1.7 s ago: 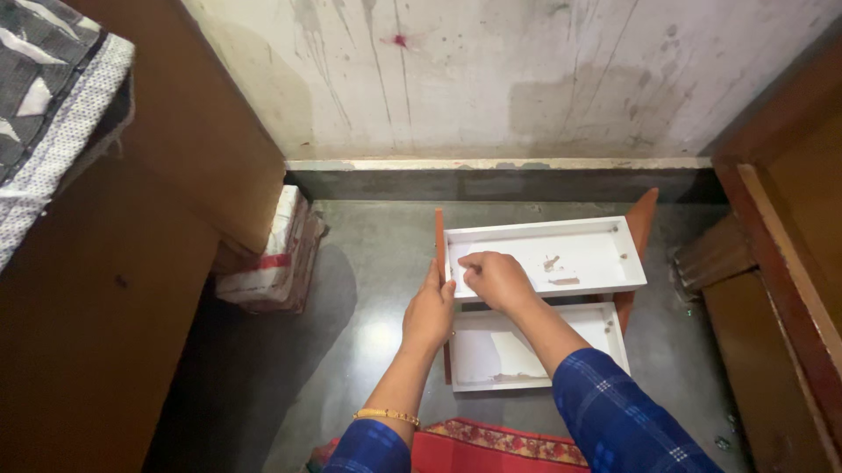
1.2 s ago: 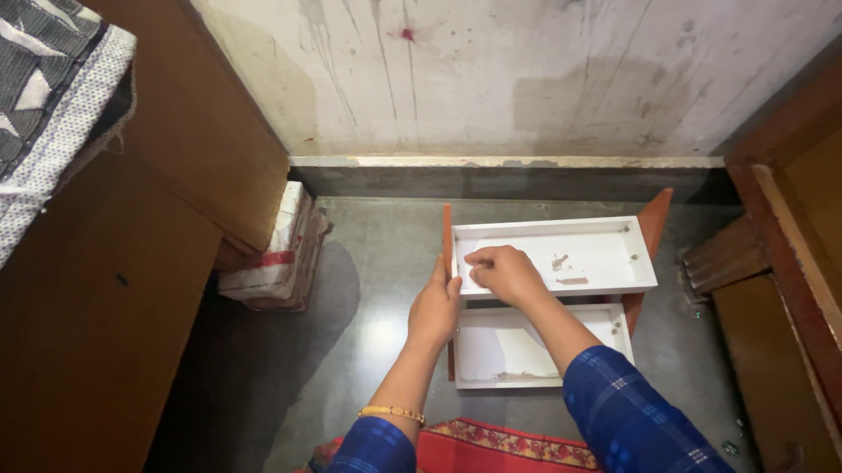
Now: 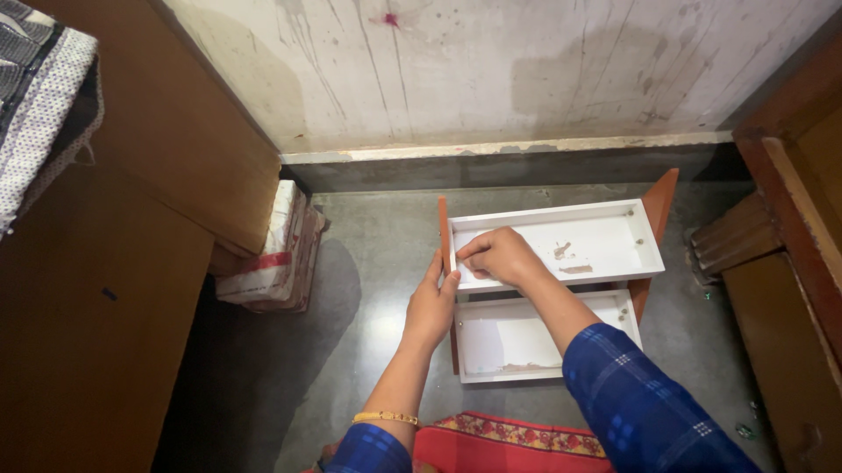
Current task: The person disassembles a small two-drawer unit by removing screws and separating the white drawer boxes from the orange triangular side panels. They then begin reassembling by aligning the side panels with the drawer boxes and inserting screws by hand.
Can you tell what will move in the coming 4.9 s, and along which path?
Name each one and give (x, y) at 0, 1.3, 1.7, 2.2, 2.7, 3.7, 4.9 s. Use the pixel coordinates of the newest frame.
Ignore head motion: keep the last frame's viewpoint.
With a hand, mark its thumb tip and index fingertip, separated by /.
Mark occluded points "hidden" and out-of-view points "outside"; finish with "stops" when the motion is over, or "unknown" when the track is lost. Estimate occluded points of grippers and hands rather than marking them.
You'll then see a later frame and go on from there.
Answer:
small metal screw: hidden hidden hidden hidden (440, 263) (421, 263) (399, 309)
left hand: (456, 273)/(436, 249) (455, 273)/(436, 250) (457, 273)/(437, 250) (457, 273)/(438, 248) (437, 265)/(442, 253) (409, 256)/(421, 262) (399, 355)/(396, 333)
right hand: (468, 263)/(461, 256) (467, 261)/(461, 253) (467, 260)/(462, 251) (465, 262)/(463, 259) (475, 243)/(475, 248) (468, 237)/(470, 241) (410, 331)/(411, 326)

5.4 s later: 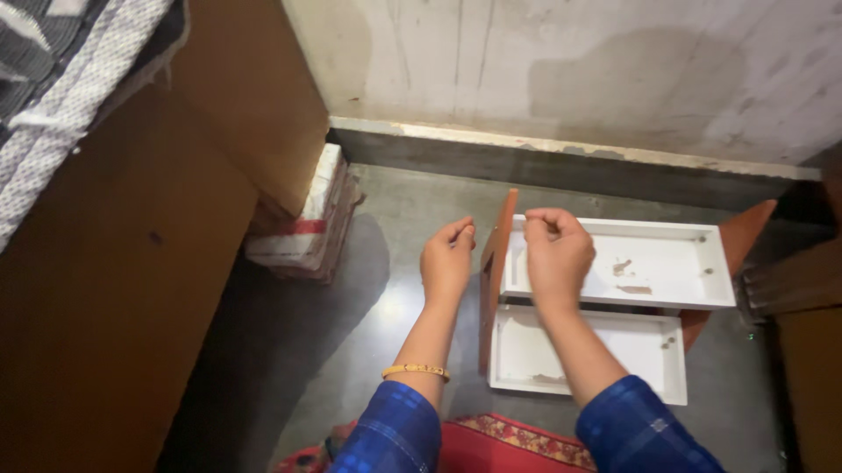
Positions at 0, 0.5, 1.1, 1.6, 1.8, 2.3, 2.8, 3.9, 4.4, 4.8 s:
small metal screw: hidden hidden hidden hidden hidden hidden hidden (477, 221) (451, 276) (431, 318)
left hand: (467, 232)/(466, 223) (492, 221)/(498, 225) (519, 249)/(497, 214) (519, 249)/(493, 214) (520, 249)/(496, 214) (520, 251)/(494, 215) (522, 250)/(494, 214) (468, 222)/(474, 226) (428, 313)/(428, 314) (422, 323)/(425, 316)
right hand: (528, 220)/(524, 223) (520, 237)/(513, 234) (530, 243)/(518, 236) (533, 239)/(523, 229) (535, 241)/(523, 231) (534, 243)/(524, 232) (528, 243)/(526, 234) (523, 237)/(532, 242) (431, 304)/(437, 302) (445, 314)/(443, 315)

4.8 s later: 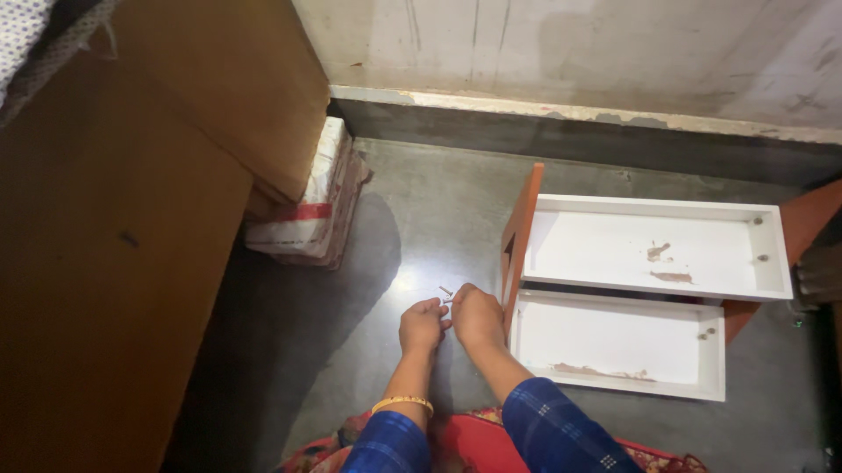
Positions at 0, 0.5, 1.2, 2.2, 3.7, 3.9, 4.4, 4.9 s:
white drawer box with chipped patches in the middle: (655, 247) (655, 247) (601, 218) (627, 232) stops
white drawer box with a worn edge: (618, 344) (618, 344) (586, 322) stops
orange triangular side panel: (520, 239) (520, 239) (481, 180) (498, 194) stops
orange triangular side panel: (801, 227) (801, 227) (751, 229) (796, 236) stops
left hand: (437, 307)/(440, 299) (512, 255)/(505, 247) (533, 245)/(551, 228) (723, 258)/(717, 250) (714, 232)/(702, 225) (726, 262)/(715, 239) (722, 255)/(710, 234) (710, 246)/(702, 240)
right hand: (462, 300)/(459, 301) (601, 242)/(594, 234) (712, 256)/(727, 248) (727, 276)/(744, 253) (727, 281)/(747, 260) stops

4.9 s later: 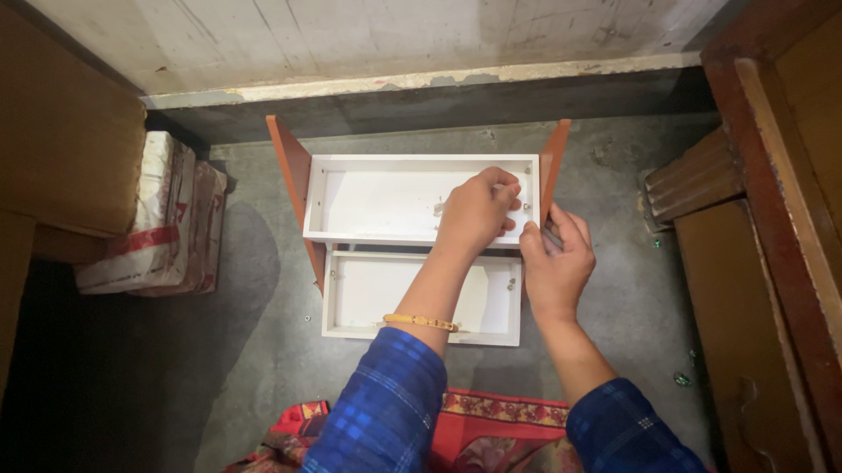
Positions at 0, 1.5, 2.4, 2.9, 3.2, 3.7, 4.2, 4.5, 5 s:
left hand: (514, 194)/(513, 189) (526, 189)/(515, 198) (524, 168)/(518, 179) (525, 171)/(520, 180) (526, 167)/(522, 177) (526, 172)/(526, 177) (527, 163)/(523, 174) (520, 169)/(517, 182) (527, 165)/(519, 182)
right hand: (530, 225)/(545, 198) (557, 208)/(553, 195) (533, 197)/(536, 173) (533, 198)/(536, 177) (536, 196)/(540, 172) (532, 196)/(545, 175) stops

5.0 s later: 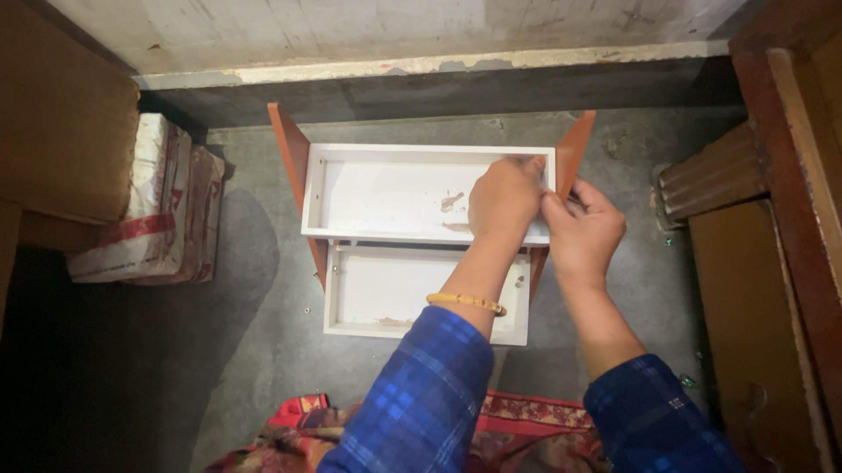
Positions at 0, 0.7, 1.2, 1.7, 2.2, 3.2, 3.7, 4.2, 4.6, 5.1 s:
left hand: (538, 159)/(529, 177) (539, 170)/(536, 175) (537, 162)/(536, 184) (525, 171)/(537, 187) (526, 175)/(537, 185) (519, 162)/(534, 172) (531, 190)/(535, 167) (536, 192)/(540, 169) (491, 198)/(483, 241) (455, 208)/(455, 229)
right hand: (548, 193)/(558, 173) (545, 194)/(557, 171) (543, 195)/(558, 171) (541, 195)/(558, 171) (542, 194)/(558, 171) (543, 197)/(562, 167) (538, 192)/(566, 166) (539, 195)/(564, 159) (543, 188)/(562, 159) (555, 175)/(560, 161)

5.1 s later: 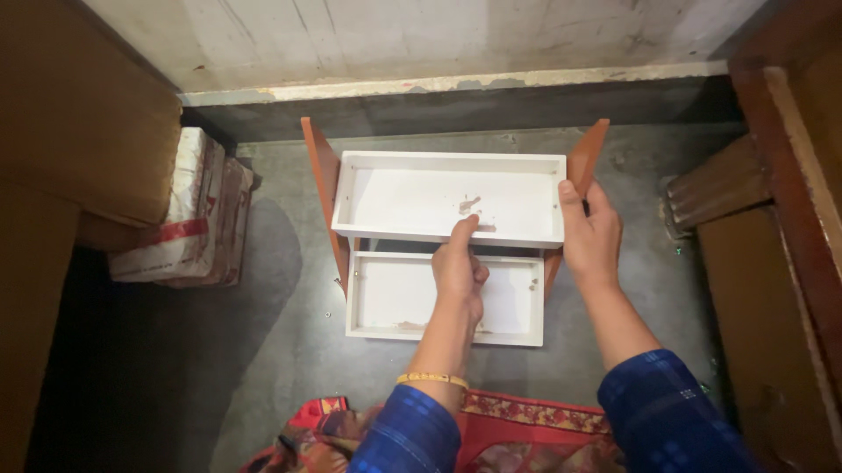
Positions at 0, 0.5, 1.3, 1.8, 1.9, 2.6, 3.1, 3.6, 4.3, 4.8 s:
white drawer box with chipped patches in the middle: (450, 198) (444, 197) (283, 156) (291, 245) (290, 254) (297, 229) stops
orange triangular side panel: (580, 173) (581, 176) (585, 213) (585, 213) (585, 213) (585, 213) (585, 213) (585, 213) (585, 213) (594, 201)
left hand: (472, 215)/(471, 234) (462, 217)/(472, 234) (299, 192)/(327, 194) (259, 254)/(273, 271) (252, 261)/(267, 274) (234, 253)/(242, 263) (263, 249)/(274, 241) (326, 288)/(336, 275) (350, 252)/(346, 238) (569, 242)/(573, 209)
right hand: (564, 183)/(568, 170) (564, 193)/(566, 184) (584, 201)/(624, 186) (431, 222)/(440, 200) (380, 240)/(380, 221) (270, 318)/(278, 314) (289, 311)/(283, 309) (370, 261)/(364, 255) (504, 226)/(503, 220) (604, 225)/(601, 214)

